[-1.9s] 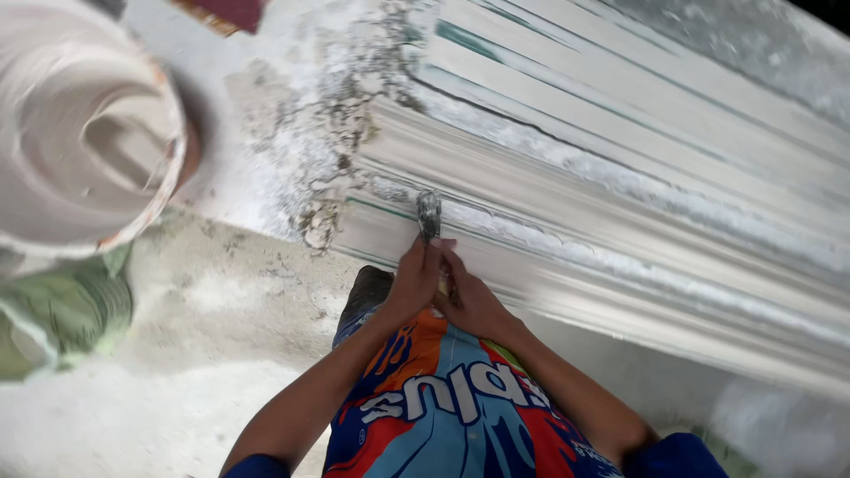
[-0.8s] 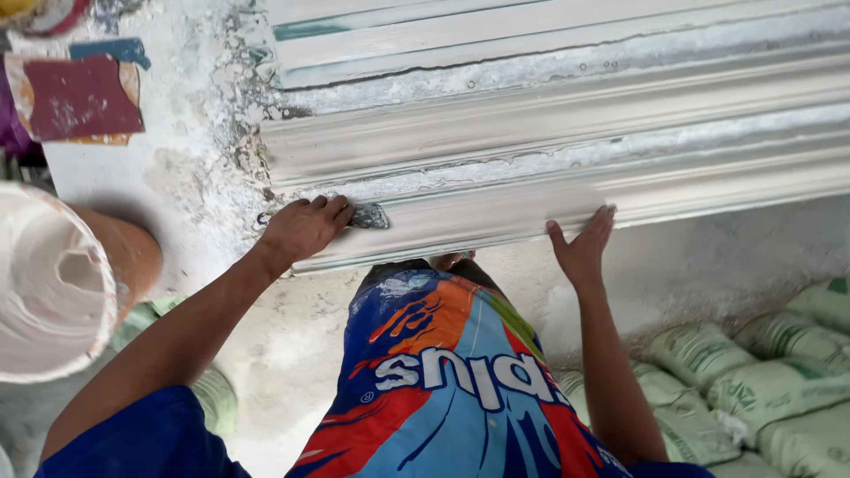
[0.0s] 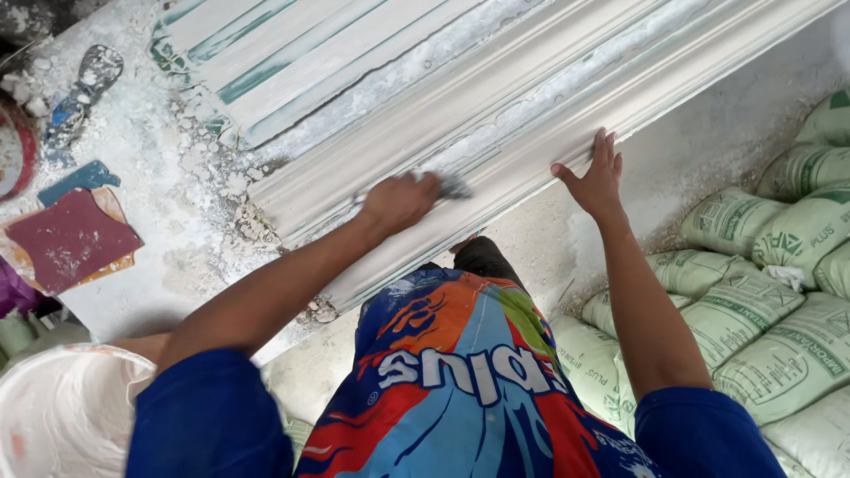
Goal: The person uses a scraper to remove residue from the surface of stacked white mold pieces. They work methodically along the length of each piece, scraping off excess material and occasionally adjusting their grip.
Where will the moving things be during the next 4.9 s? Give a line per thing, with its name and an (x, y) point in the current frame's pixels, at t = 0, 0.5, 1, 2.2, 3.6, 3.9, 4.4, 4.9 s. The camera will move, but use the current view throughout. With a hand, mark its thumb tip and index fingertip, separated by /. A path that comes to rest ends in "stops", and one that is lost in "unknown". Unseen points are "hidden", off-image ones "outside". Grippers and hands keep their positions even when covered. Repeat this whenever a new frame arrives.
plaster-crusted metal scraper: (437, 189) (508, 145) (701, 21) outside outside outside outside outside
left hand: (420, 201)/(426, 187) (498, 159)/(504, 142) (682, 32)/(682, 25) outside outside outside outside outside
right hand: (548, 165)/(601, 131) (549, 169)/(605, 129) (752, 123)/(759, 101) outside outside outside outside outside

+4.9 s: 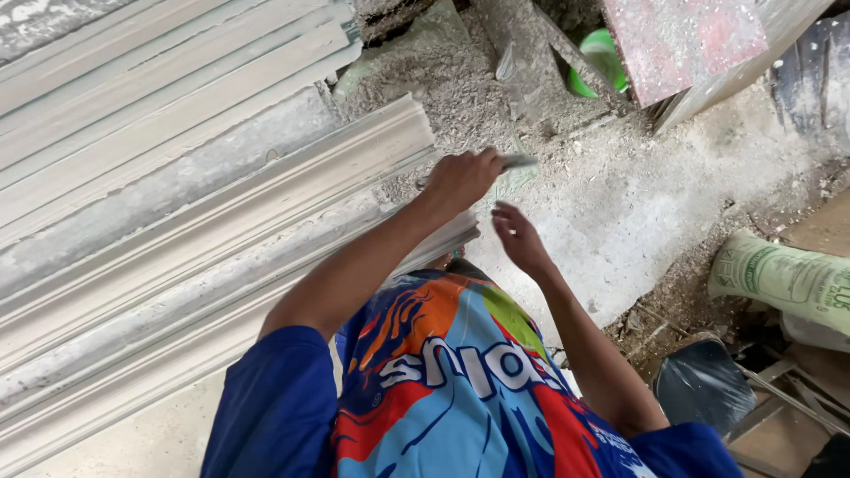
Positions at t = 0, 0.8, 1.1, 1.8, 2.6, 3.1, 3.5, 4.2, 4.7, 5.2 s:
plaster-crusted metal scraper: (505, 163) (533, 265) (547, 260) (505, 248) (513, 243) (499, 224) (513, 228) (496, 178) (494, 170) (480, 148)
left hand: (498, 169)/(489, 167) (416, 207)/(409, 193) (417, 211)/(410, 198) (417, 214)/(411, 202) (417, 212)/(411, 204) (416, 212)/(411, 202) (414, 210)/(409, 179) (412, 207)/(396, 176) stops
right hand: (494, 217)/(495, 201) (536, 279)/(530, 260) (554, 276)/(546, 256) (511, 262)/(503, 247) (519, 256)/(508, 240) (503, 234)/(496, 221) (518, 240)/(506, 222) (501, 191)/(494, 174) (503, 184)/(496, 170) (489, 163)/(483, 149)

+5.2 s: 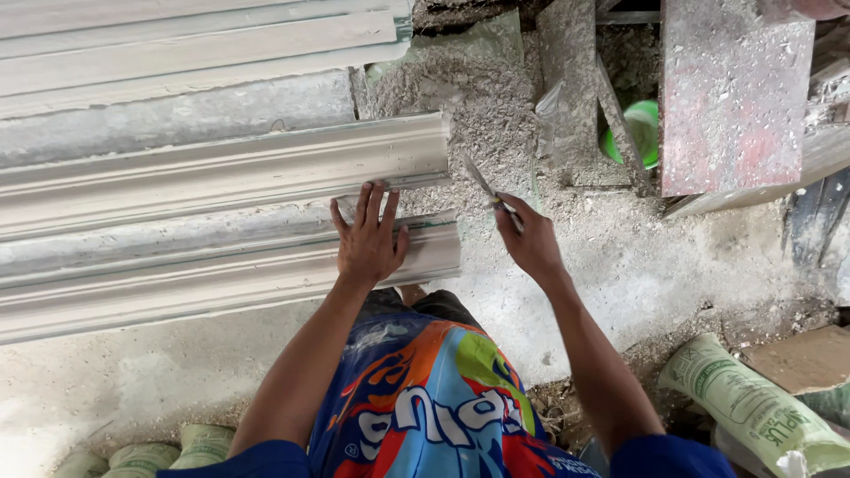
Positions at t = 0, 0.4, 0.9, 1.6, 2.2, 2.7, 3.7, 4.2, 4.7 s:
plaster-crusted metal scraper: (490, 194) (483, 174) (448, 142) (531, 139) (551, 176) (511, 253) (256, 387) (407, 376) (490, 390)
left hand: (403, 227)/(396, 191) (402, 228)/(397, 191) (403, 227)/(398, 193) (402, 227)/(397, 192) (402, 226)/(396, 189) (395, 232)/(391, 202) (280, 394)/(269, 390) (429, 382)/(414, 372) (520, 392)/(499, 385)
right hand: (494, 212)/(493, 195) (487, 194)/(486, 177) (451, 174)/(453, 168) (529, 164)/(525, 152) (550, 206)/(546, 197) (503, 282)/(501, 278) (295, 347)/(324, 336) (395, 292)/(364, 282) (452, 281)/(417, 268)

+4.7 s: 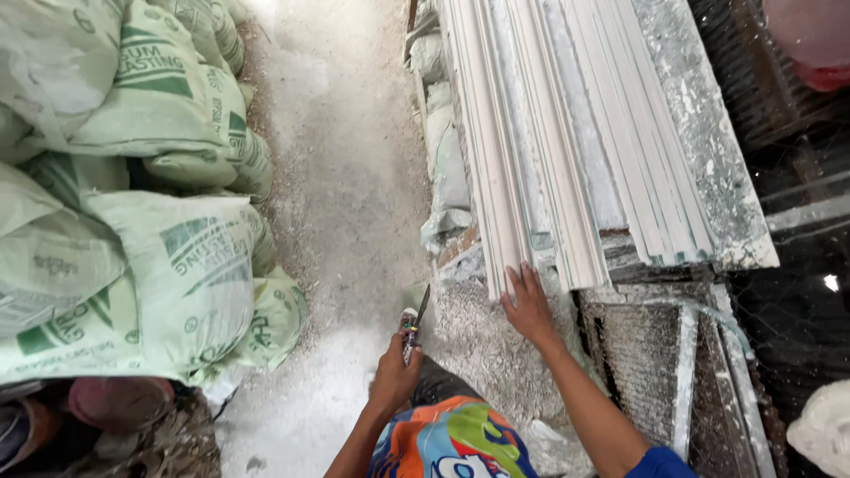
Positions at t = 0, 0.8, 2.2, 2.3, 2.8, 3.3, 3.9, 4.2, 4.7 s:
plaster-crusted metal scraper: (414, 323) (497, 311) (502, 289) (503, 295) (501, 288) (502, 274) (498, 239) (497, 242) (492, 205)
left hand: (417, 349)/(412, 334) (498, 341)/(493, 308) (497, 324)/(501, 298) (499, 332)/(503, 306) (496, 325)/(499, 298) (498, 309)/(501, 285) (495, 269)/(497, 249) (493, 270)/(495, 254) (486, 230)/(489, 214)
right hand: (503, 293)/(510, 266) (521, 314)/(518, 280) (525, 312)/(518, 279) stops

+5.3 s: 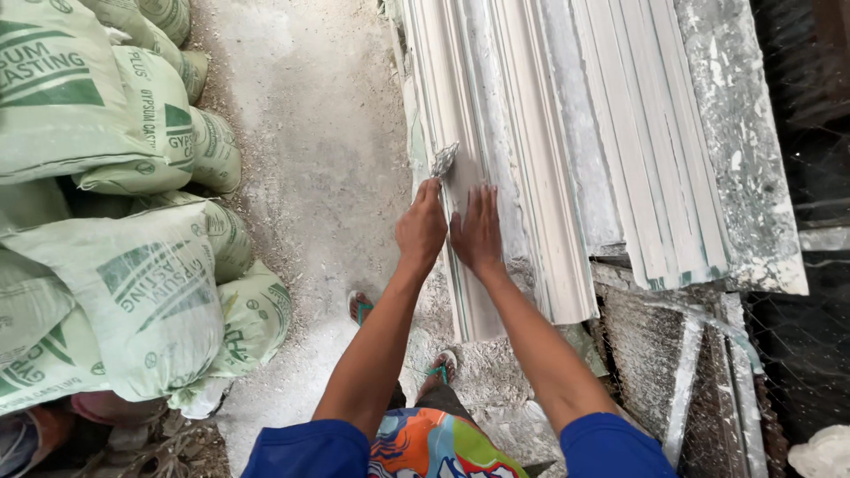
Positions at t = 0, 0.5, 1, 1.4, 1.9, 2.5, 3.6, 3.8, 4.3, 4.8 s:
plaster-crusted metal scraper: (440, 170) (429, 112) (421, 74) outside outside outside outside outside outside outside
left hand: (438, 205)/(438, 181) (420, 141)/(425, 126) (414, 104)/(418, 84) (401, 9)/outside outside outside outside outside outside outside
right hand: (453, 216)/(471, 188) (450, 214)/(469, 181) (451, 209)/(469, 180) (453, 207)/(470, 181) (416, 13)/outside outside outside outside outside outside

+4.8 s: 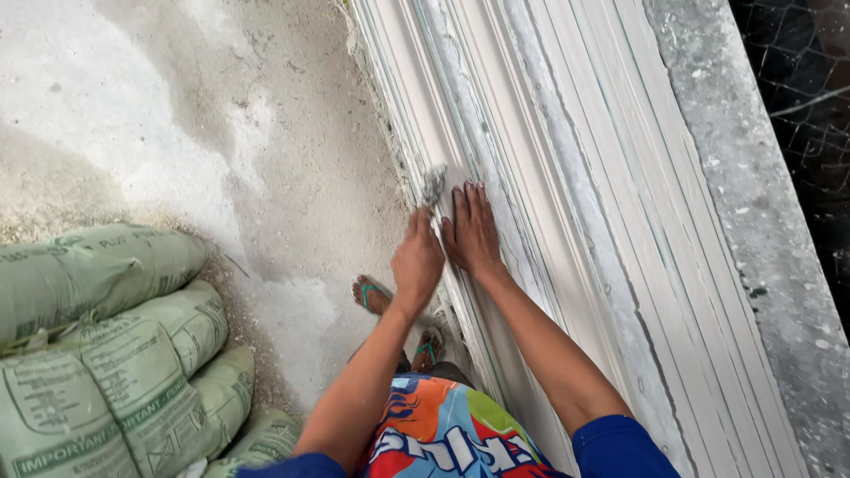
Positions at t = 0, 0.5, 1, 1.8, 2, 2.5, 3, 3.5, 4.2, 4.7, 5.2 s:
plaster-crusted metal scraper: (432, 195) (397, 102) (366, 10) outside outside outside outside outside outside outside outside
left hand: (434, 234)/(430, 208) (396, 140)/(393, 117) (365, 48)/(362, 26) outside outside outside outside outside outside outside outside
right hand: (444, 220)/(456, 188) (426, 177)/(440, 144) (404, 86)/(416, 56) outside outside outside outside outside outside outside outside

